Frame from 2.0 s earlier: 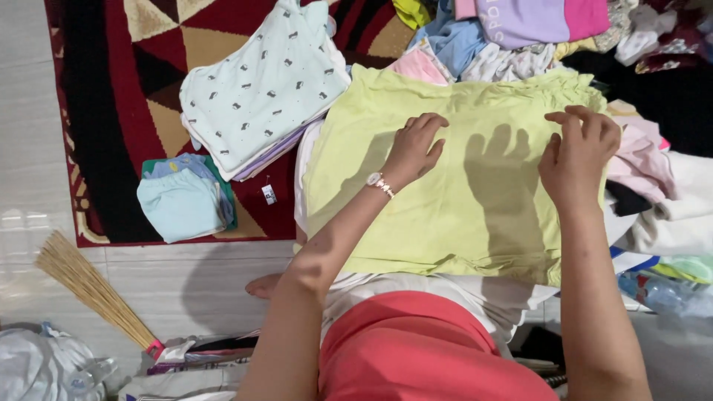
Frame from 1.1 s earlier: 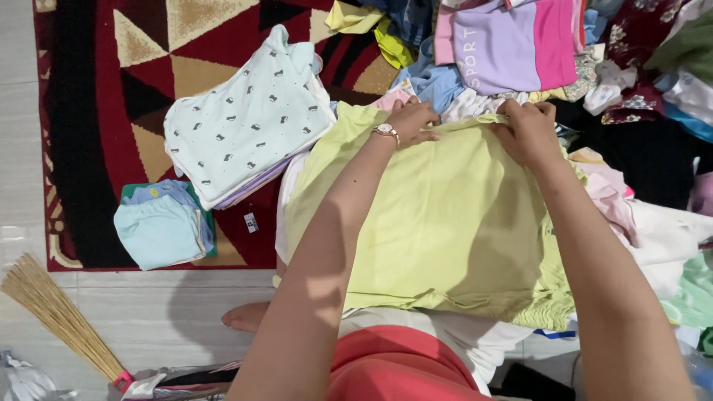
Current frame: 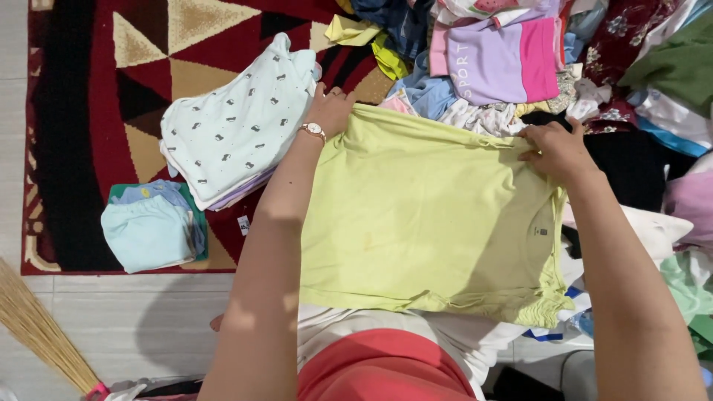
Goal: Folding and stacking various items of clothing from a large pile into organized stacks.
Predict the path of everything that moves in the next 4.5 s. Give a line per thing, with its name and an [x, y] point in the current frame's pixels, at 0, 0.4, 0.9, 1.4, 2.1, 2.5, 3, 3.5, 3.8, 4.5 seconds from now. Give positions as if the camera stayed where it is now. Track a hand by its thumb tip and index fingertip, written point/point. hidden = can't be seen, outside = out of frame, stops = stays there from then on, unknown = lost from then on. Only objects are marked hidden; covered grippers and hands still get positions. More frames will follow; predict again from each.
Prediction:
lime green shirt: [429, 212] [424, 216] [421, 219] [419, 226] [432, 223] [427, 216] stops
left hand: [343, 109]/[348, 100] [328, 116]/[333, 112] [320, 117]/[328, 109] [321, 153]/[333, 138] [335, 147]/[323, 147] [322, 109]/[315, 127] [315, 90]/[309, 116] [317, 112]/[308, 109] [323, 125]/[316, 116] [324, 116]/[324, 105]
right hand: [526, 160]/[524, 140] [541, 155]/[547, 147] [552, 164]/[549, 153] [537, 158]/[542, 158] [530, 151]/[555, 133] [541, 144]/[556, 143] [552, 142]/[567, 143] [547, 138]/[565, 141] stops

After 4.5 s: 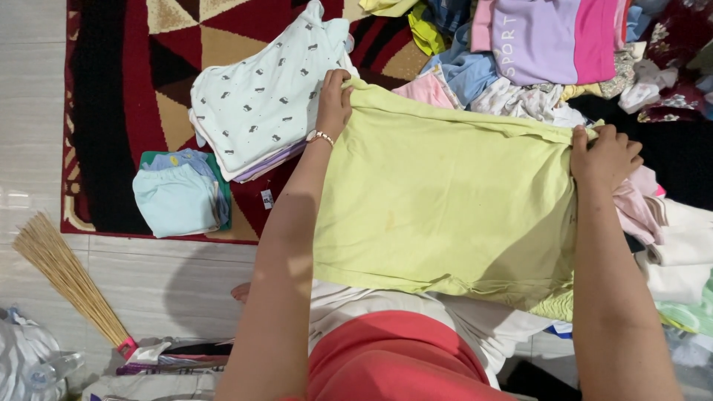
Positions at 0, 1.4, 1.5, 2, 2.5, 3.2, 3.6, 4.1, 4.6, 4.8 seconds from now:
lime green shirt: [448, 198] [466, 205] [464, 204] [462, 201] [467, 201] [472, 203] [452, 195] [452, 196] [446, 205] [445, 200]
left hand: [349, 91]/[350, 79] [309, 272]/[316, 248] [307, 275]/[314, 248] [295, 280]/[306, 251] [290, 252]/[289, 249] [329, 217]/[327, 190] [538, 326]/[557, 313] [554, 302]/[554, 304] [538, 324]/[558, 317] [533, 309]/[551, 295]
right hand: [579, 128]/[599, 133] [439, 293]/[442, 261] [435, 299]/[441, 268] [445, 298]/[452, 285] [456, 294]/[464, 286] [473, 282]/[477, 261] [657, 189]/[665, 180] [586, 145]/[603, 109] [601, 126]/[601, 123] [613, 123]/[604, 107]

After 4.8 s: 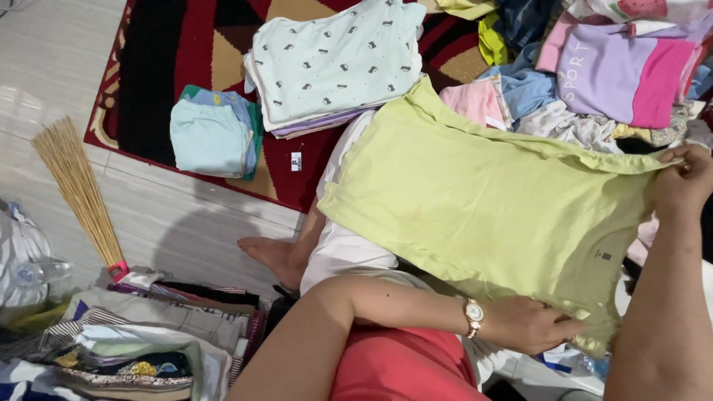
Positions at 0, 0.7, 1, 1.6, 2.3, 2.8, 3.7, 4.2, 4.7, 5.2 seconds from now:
lime green shirt: [485, 212] [424, 172] [408, 168] [397, 169] [392, 172] [403, 175] [340, 41] [334, 36] [354, 49] [344, 48]
left hand: [558, 335]/[580, 325] [460, 254]/[464, 240] [378, 219]/[379, 210] [337, 213]/[324, 201] [342, 212]/[333, 200] [365, 242]/[363, 234] [233, 66]/[219, 42] [217, 18]/outside [273, 56]/[236, 23] [280, 59]/[267, 68]
right hand: [671, 177]/[667, 160] [551, 85]/[539, 85] [484, 79]/[479, 75] [433, 93]/[430, 76] [427, 121]/[401, 97] [410, 129]/[391, 115] [482, 32]/[476, 5] [458, 34]/outside unknown

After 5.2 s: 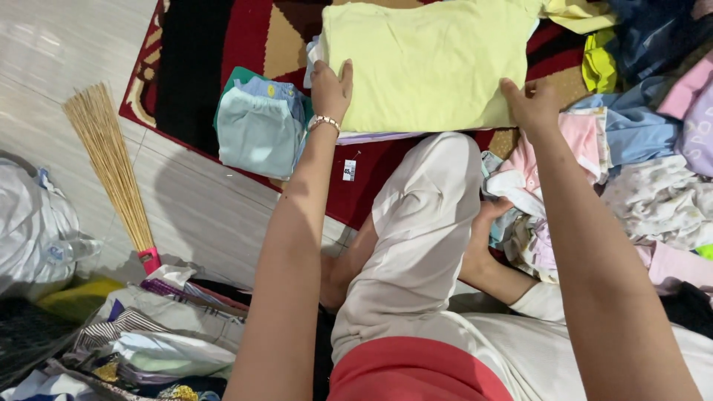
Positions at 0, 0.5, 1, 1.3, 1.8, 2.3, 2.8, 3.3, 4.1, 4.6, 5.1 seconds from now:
lime green shirt: [426, 65] [427, 62] [435, 63] [439, 52] [435, 49] [432, 65] [432, 68] [458, 77] stops
left hand: [347, 64]/[328, 70] [341, 67]/[327, 72] [351, 97]/[325, 92] [348, 65]/[344, 73] [331, 70]/[336, 62] [339, 99]/[333, 90] [342, 103]/[330, 91] [371, 118]/[349, 88] [491, 202]/[489, 177] [502, 238]/[491, 200] [538, 268]/[540, 246]
right hand: [510, 80]/[520, 92] [513, 69]/[534, 82] [525, 77]/[526, 76] [532, 37]/[526, 40] [538, 33]/[542, 29] [525, 72]/[533, 56] [528, 85]/[538, 65] [560, 182]/[578, 164] [547, 279]/[544, 267] [537, 276]/[534, 267] [518, 281]/[528, 266]

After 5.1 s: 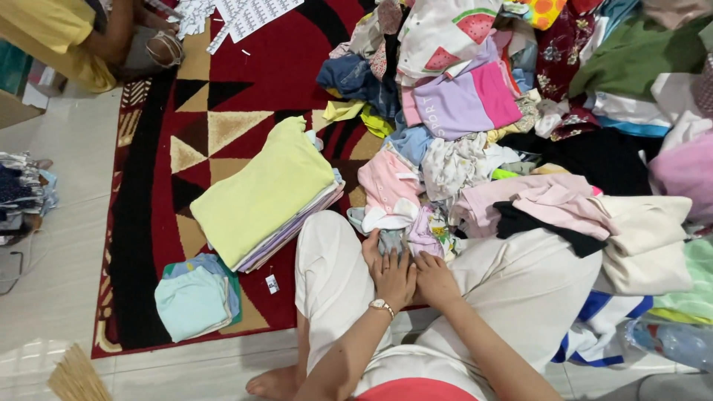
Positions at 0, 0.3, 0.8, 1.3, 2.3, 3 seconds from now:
floral garment with yellow trim: [522, 117] [522, 117] [522, 117] [514, 121] [496, 157] [500, 265]
left hand: [412, 265]/[406, 250] [414, 263]/[409, 254] [415, 264]/[409, 258] [401, 263]/[396, 255] [409, 260]/[401, 248] [467, 300]/[466, 259]
right hand: [413, 285]/[414, 270] [415, 287]/[415, 269] [436, 246]/[429, 237] [517, 134]/[534, 121] [506, 204]/[498, 215] [556, 320]/[551, 331]

